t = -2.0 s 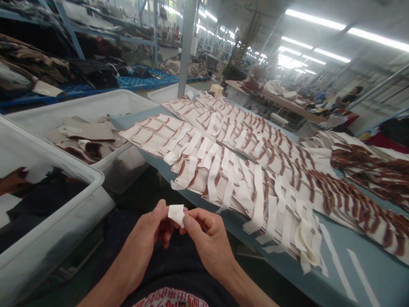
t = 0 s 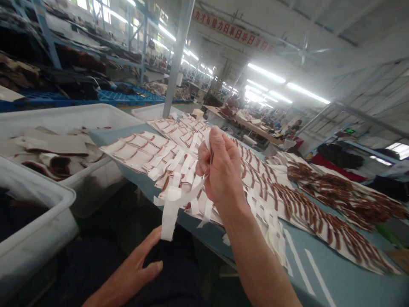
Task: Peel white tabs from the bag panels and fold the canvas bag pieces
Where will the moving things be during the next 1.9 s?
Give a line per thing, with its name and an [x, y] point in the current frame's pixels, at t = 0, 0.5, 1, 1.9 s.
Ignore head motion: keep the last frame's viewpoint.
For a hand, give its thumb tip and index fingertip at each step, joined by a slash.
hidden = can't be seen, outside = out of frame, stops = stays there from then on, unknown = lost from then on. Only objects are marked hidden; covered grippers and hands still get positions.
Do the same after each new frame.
white tape strip: [185, 199] [177, 212] [174, 202] [165, 220]
left hand: [162, 257]/[169, 228] [169, 261]/[170, 209] [173, 210]/[180, 212] [162, 212]/[176, 202]
right hand: [214, 114]/[210, 149] [203, 115]/[198, 148] [197, 138]/[191, 161] [188, 201]/[156, 217]

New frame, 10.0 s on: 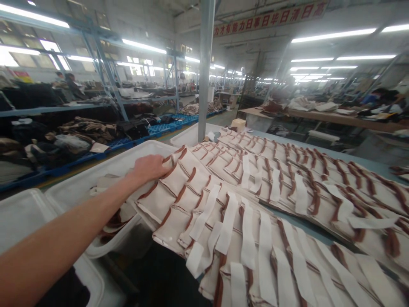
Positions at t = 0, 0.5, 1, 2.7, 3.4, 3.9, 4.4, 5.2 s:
white tape strip: hidden hidden [111, 252] [153, 178] hidden hidden hidden hidden
cream canvas bag piece with brown trim: [157, 181] [157, 179] [136, 186] [52, 209] hidden hidden hidden hidden
left hand: [175, 165]/[162, 167] [167, 159]/[156, 162] [155, 175]/[155, 173] [56, 183]/[67, 182] unknown

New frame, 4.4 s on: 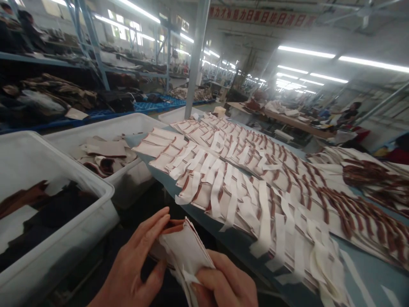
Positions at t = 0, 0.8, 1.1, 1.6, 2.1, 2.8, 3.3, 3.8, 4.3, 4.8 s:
white tape strip: [190, 278] hidden hidden [176, 297] [168, 297] [162, 300] [170, 300] [158, 289] [185, 265] [188, 252]
cream canvas bag piece with brown trim: [182, 253] [176, 267] [178, 273] [179, 269] [173, 267] [167, 271] [165, 273] [165, 266] [169, 267] [171, 268]
left hand: [162, 249]/[172, 218] [165, 263]/[166, 269] [171, 265]/[174, 267] [176, 256]/[174, 272] [167, 255]/[166, 269] [161, 253]/[151, 284] [163, 254]/[162, 280] [164, 251]/[162, 278] [175, 243]/[171, 274] [175, 244]/[172, 275]
right hand: [200, 278]/[198, 284] [187, 283]/[186, 291] [188, 293]/[187, 300] [183, 294]/[182, 302] [174, 294]/[174, 304] [169, 295]/[166, 306] [180, 293]/[175, 304] [166, 283]/[161, 295] [187, 257]/[189, 279] [189, 245]/[190, 267]

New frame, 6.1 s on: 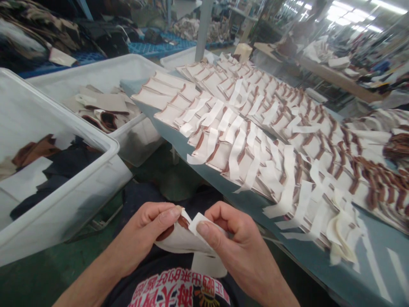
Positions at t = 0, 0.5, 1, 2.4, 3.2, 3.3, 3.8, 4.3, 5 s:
white tape strip: [201, 229] [196, 227] [195, 224] [196, 241] [195, 257] [195, 249] [199, 227] [199, 227] [198, 239]
cream canvas bag piece with brown trim: [177, 239] [180, 240] [182, 240] [178, 227] [180, 252] [179, 245] [188, 226] [188, 231] [181, 233]
left hand: [183, 208]/[186, 233] [188, 210]/[175, 237] [186, 209]/[174, 237] [177, 229]/[184, 242] [200, 221]/[191, 236] [199, 215]/[186, 235] [202, 203]/[190, 223] [200, 201]/[190, 219] [198, 209]/[188, 216]
right hand: [195, 221]/[204, 236] [190, 222]/[200, 233] [189, 219]/[200, 229] [185, 221]/[192, 228] [204, 212]/[202, 242] [191, 233]/[202, 249] [196, 237]/[207, 240] [199, 226]/[207, 219] [200, 260]/[207, 261]

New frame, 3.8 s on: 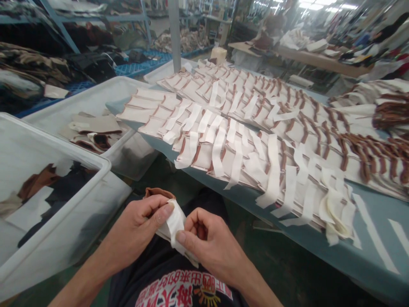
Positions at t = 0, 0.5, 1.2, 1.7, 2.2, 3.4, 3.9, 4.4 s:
white tape strip: [177, 227] [177, 226] [181, 239] [196, 245] [192, 234] [186, 228] [189, 234] [142, 278]
cream canvas bag piece with brown trim: [166, 227] [167, 232] [161, 235] [175, 233] [181, 235] [175, 237] [170, 226] [151, 262]
left hand: [175, 204]/[170, 224] [174, 202]/[170, 220] [174, 210]/[170, 218] [183, 220]/[185, 224] [186, 214]/[185, 221] [187, 220]/[187, 228] [182, 219]/[184, 226] [137, 237]/[133, 252]
right hand: [175, 237]/[187, 238] [175, 225]/[187, 219] [187, 259]/[196, 259] [204, 283]/[209, 283] [244, 263]/[246, 252] [198, 229]/[186, 222] [201, 238]/[193, 224] [109, 254]/[136, 223]

